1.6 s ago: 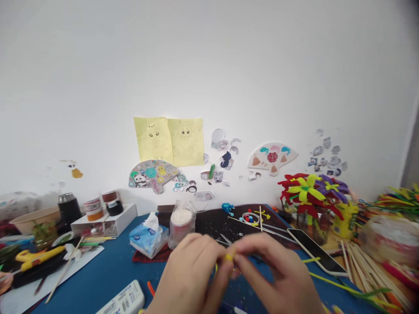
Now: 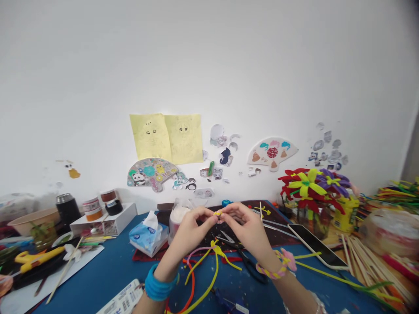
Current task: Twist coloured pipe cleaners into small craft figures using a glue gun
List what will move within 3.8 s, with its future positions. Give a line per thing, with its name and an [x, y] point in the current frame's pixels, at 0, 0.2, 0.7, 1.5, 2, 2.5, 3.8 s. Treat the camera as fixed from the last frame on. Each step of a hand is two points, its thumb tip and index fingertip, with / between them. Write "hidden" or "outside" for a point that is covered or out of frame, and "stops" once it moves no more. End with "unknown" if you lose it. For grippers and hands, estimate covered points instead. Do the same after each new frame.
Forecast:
small yellow pipe cleaner coil: [218, 214] [218, 216] [219, 224] [221, 213] [222, 214] hidden [181, 208]
blue hot glue gun: [232, 305] [232, 305] [232, 305] [232, 305] [232, 305] [232, 305] outside
left hand: [218, 217]/[218, 220] [219, 220]/[218, 224] [221, 219]/[221, 228] [221, 217]/[222, 219] [221, 214]/[222, 211] [219, 220]/[224, 216] [178, 208]/[178, 210]
right hand: [223, 215]/[223, 213] [222, 217]/[217, 214] [223, 219]/[219, 213] [229, 215]/[221, 210] [228, 216]/[224, 201] [224, 214]/[229, 209] outside

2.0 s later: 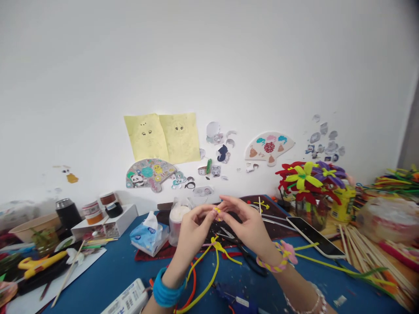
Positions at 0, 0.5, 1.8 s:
small yellow pipe cleaner coil: [218, 211] hidden [177, 208]
blue hot glue gun: [236, 301] [236, 301] [229, 313]
left hand: [216, 212]/[218, 208] [216, 217]/[221, 213] [174, 208]/[174, 210]
right hand: [223, 212]/[219, 199] [220, 211]/[225, 206] outside

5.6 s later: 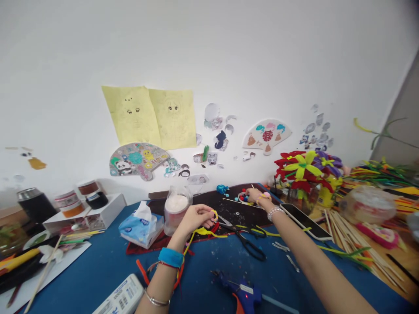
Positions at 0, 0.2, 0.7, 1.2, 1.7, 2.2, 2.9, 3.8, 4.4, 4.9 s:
small yellow pipe cleaner coil: [215, 215] [216, 216] [230, 229] [234, 229] hidden hidden hidden hidden [221, 202] [223, 203]
left hand: [217, 214]/[214, 214] [217, 214]/[215, 213] [214, 222]/[217, 218] [232, 231]/[234, 228] [228, 235]/[231, 237] [223, 205]/[220, 206] unknown

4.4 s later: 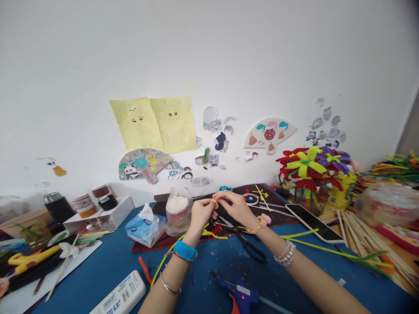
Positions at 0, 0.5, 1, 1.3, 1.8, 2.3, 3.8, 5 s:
small yellow pipe cleaner coil: [215, 201] [217, 203] [217, 202] [217, 202] [218, 201] [216, 203] [190, 258] [172, 256]
blue hot glue gun: [240, 293] [240, 293] [240, 293] [240, 293] [240, 293] [240, 293] [240, 293] [261, 297]
left hand: [216, 203]/[218, 207] [219, 202]/[221, 204] [221, 204]/[222, 203] [221, 205]/[219, 201] [218, 203]/[217, 201] [217, 205]/[215, 203] [191, 259]/[190, 254] [174, 254]/[174, 254]
right hand: [221, 200]/[215, 201] [221, 199]/[218, 199] [220, 204]/[215, 205] [219, 203]/[217, 203] [219, 199]/[221, 199] [219, 203]/[220, 203] [244, 271]/[236, 269] outside/[248, 303]

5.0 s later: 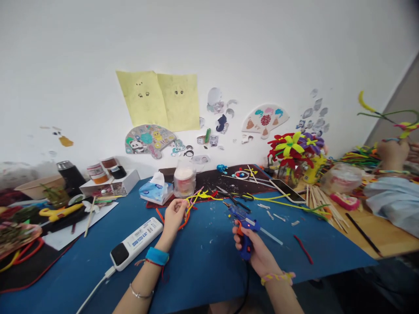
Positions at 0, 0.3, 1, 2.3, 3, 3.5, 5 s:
small yellow pipe cleaner coil: [187, 201] [201, 210] [210, 227] [210, 222] [211, 220] [211, 220] [207, 216]
blue hot glue gun: [245, 226] [242, 230] [245, 231] [244, 226] [242, 228] [240, 228] [227, 215]
left hand: [188, 201]/[187, 203] [202, 211]/[199, 211] [213, 226]/[210, 226] [211, 222]/[206, 225] [210, 223]/[210, 222] [210, 224]/[209, 223] [207, 217]/[205, 220]
right hand: [243, 228]/[238, 225] [233, 234]/[234, 237] [230, 233]/[240, 244] [233, 232]/[244, 247] [232, 237]/[237, 248] [230, 240]/[233, 245] [231, 214]/[226, 218]

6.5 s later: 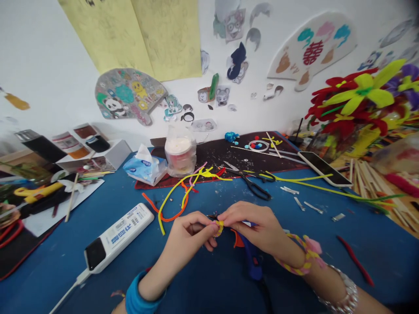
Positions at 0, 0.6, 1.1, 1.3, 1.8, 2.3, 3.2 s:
right hand: [229, 224]/[224, 226] [229, 224]/[227, 227] [230, 224]/[227, 229] [229, 224]/[228, 231] [228, 225]/[227, 224] [227, 224]/[228, 224] [277, 289]/[263, 281]

